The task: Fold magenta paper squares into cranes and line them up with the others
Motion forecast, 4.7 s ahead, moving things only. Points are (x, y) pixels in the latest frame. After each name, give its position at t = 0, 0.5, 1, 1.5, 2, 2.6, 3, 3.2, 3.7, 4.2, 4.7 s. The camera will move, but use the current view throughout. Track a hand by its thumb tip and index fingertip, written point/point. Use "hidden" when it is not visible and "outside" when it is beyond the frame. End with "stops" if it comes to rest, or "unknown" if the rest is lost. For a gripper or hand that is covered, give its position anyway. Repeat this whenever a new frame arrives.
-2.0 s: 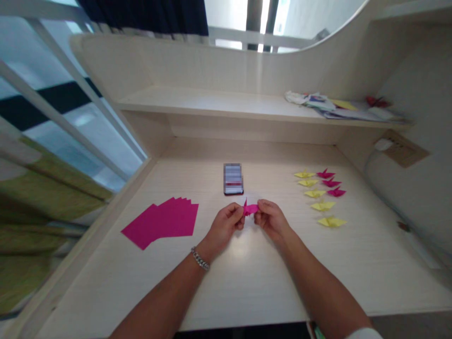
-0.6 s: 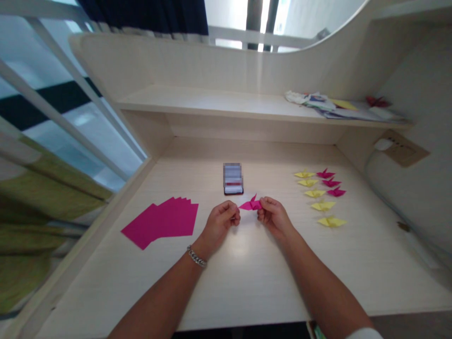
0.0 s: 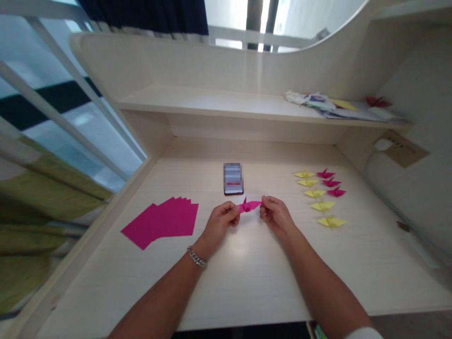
magenta paper crane: (247, 206) (247, 201) (252, 199) (260, 192) (349, 194) (348, 202) (347, 202) stops
left hand: (241, 208)/(238, 217) (243, 207)/(240, 215) (245, 211)/(241, 217) (253, 221)/(251, 226) (251, 220)/(248, 222) (252, 220)/(249, 221) (252, 220)/(249, 221) (253, 220)/(249, 221) (245, 216)/(244, 220) (178, 221)/(169, 218) (179, 219)/(172, 219)
right hand: (263, 197)/(264, 205) (249, 208)/(250, 207) (257, 203)/(256, 203) (266, 195)/(263, 196) (356, 199)/(352, 198) (353, 205)/(349, 204) (351, 207)/(349, 204) (352, 207)/(351, 205) (294, 205)/(287, 206) (269, 213)/(267, 215) (267, 213)/(266, 215)

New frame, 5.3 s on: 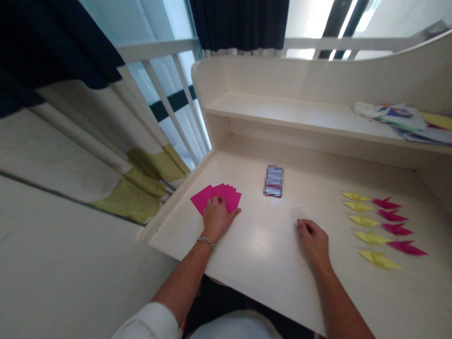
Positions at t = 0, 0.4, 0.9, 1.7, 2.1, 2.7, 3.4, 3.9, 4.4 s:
magenta paper square: (230, 201) (232, 200) (245, 198) (278, 229) (279, 234) (278, 237) (278, 231) (279, 217) (283, 203)
left hand: (238, 209)/(227, 203) (236, 207)/(231, 201) (242, 207)/(243, 202) (268, 250)/(273, 236) (272, 253)/(275, 242) (271, 244)/(272, 244) (274, 240)/(274, 236) (276, 223)/(277, 215) (278, 204)/(277, 204)
right hand: (300, 222)/(298, 223) (301, 222)/(298, 223) (297, 222)/(297, 216) (287, 252)/(284, 239) (285, 256)/(284, 242) (281, 258)/(281, 246) (286, 247)/(280, 240) (294, 222)/(286, 216) (291, 205)/(291, 200)

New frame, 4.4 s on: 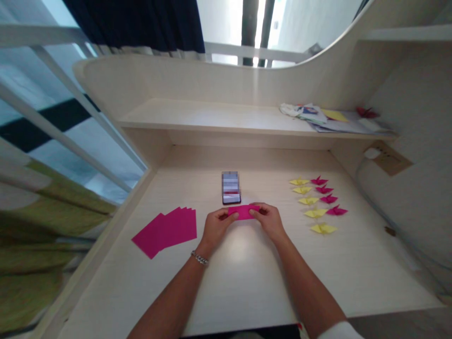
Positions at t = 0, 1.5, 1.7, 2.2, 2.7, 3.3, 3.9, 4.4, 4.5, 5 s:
magenta paper square: (244, 212) (241, 215) (242, 217) (242, 218) (242, 218) (242, 222) (237, 223) (236, 230) stops
right hand: (250, 212)/(250, 206) (251, 212)/(250, 206) (252, 212)/(251, 210) (253, 213)/(250, 210) (253, 213)/(250, 211) (253, 214)/(248, 213) (245, 211)/(244, 208) (242, 215)/(239, 212) stops

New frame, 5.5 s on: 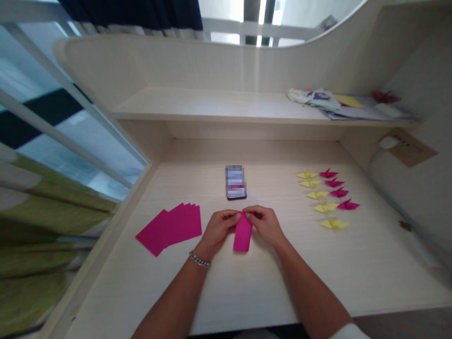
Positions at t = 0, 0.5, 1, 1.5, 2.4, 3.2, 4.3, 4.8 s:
magenta paper square: (243, 233) (242, 230) (241, 227) (241, 222) (246, 214) (244, 209) (243, 209) (242, 206)
left hand: (241, 216)/(245, 214) (242, 214)/(243, 213) (239, 212)/(240, 212) (235, 209)/(237, 208) (243, 218)/(244, 218) (241, 214)/(242, 216) (241, 211)/(241, 222) (242, 213)/(240, 221)
right hand: (247, 215)/(242, 213) (247, 213)/(246, 204) (247, 210)/(247, 206) (244, 213)/(243, 217) (251, 207)/(247, 209) (247, 211)/(245, 215) stops

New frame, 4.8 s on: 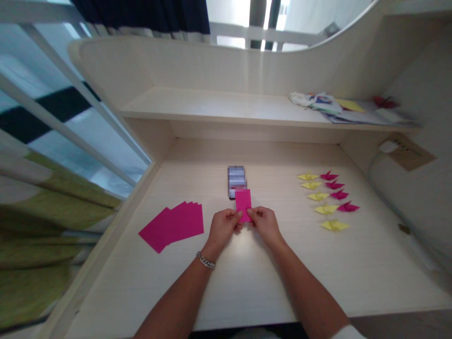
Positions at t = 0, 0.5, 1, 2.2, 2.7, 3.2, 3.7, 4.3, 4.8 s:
magenta paper square: (244, 205) (237, 213) (237, 225) (244, 217) (254, 224) (246, 223) (242, 227) (238, 232) (241, 238)
left hand: (244, 212)/(242, 220) (245, 216)/(242, 213) (228, 205)/(222, 200) (235, 209)/(235, 210) (238, 225)/(242, 226) (244, 218)/(246, 219) (249, 220)/(249, 219) (244, 225)/(245, 221) (247, 224)/(250, 222)
right hand: (248, 209)/(248, 218) (244, 217)/(245, 225) (246, 226)/(249, 234) (257, 213)/(256, 213) (259, 211)/(259, 213) (252, 215)/(250, 214) (251, 220)/(250, 218) (252, 225)/(249, 220) (260, 228)/(256, 221)

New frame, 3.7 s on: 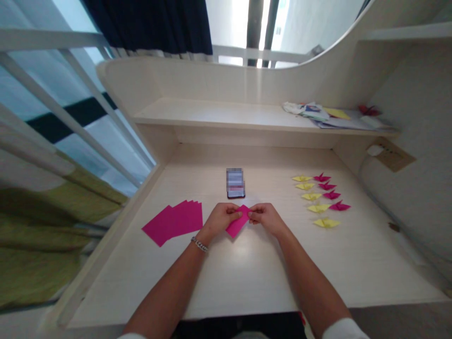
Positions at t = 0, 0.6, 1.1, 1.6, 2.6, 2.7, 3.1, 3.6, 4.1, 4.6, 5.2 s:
magenta paper square: (238, 221) (235, 224) (237, 228) (246, 226) (235, 234) (235, 234) (236, 233) (237, 236) (235, 236) (236, 233) (236, 232)
left hand: (245, 214)/(245, 215) (240, 217)/(241, 214) (242, 216)/(245, 214) (249, 216)/(253, 214) (238, 224)/(243, 223) (238, 225)/(243, 223) (237, 225)/(244, 225) (237, 229)/(243, 227) (235, 228)/(241, 225) (241, 223)/(240, 219) (242, 221)/(241, 219)
right hand: (247, 215)/(246, 214) (247, 217)/(245, 214) (254, 219)/(251, 214) (261, 218)/(257, 213) (254, 224)/(248, 217) (253, 223)/(248, 217) (250, 221)/(245, 218) (247, 225)/(244, 225) (246, 227)/(243, 226) (247, 223)/(247, 215) (246, 218)/(245, 218)

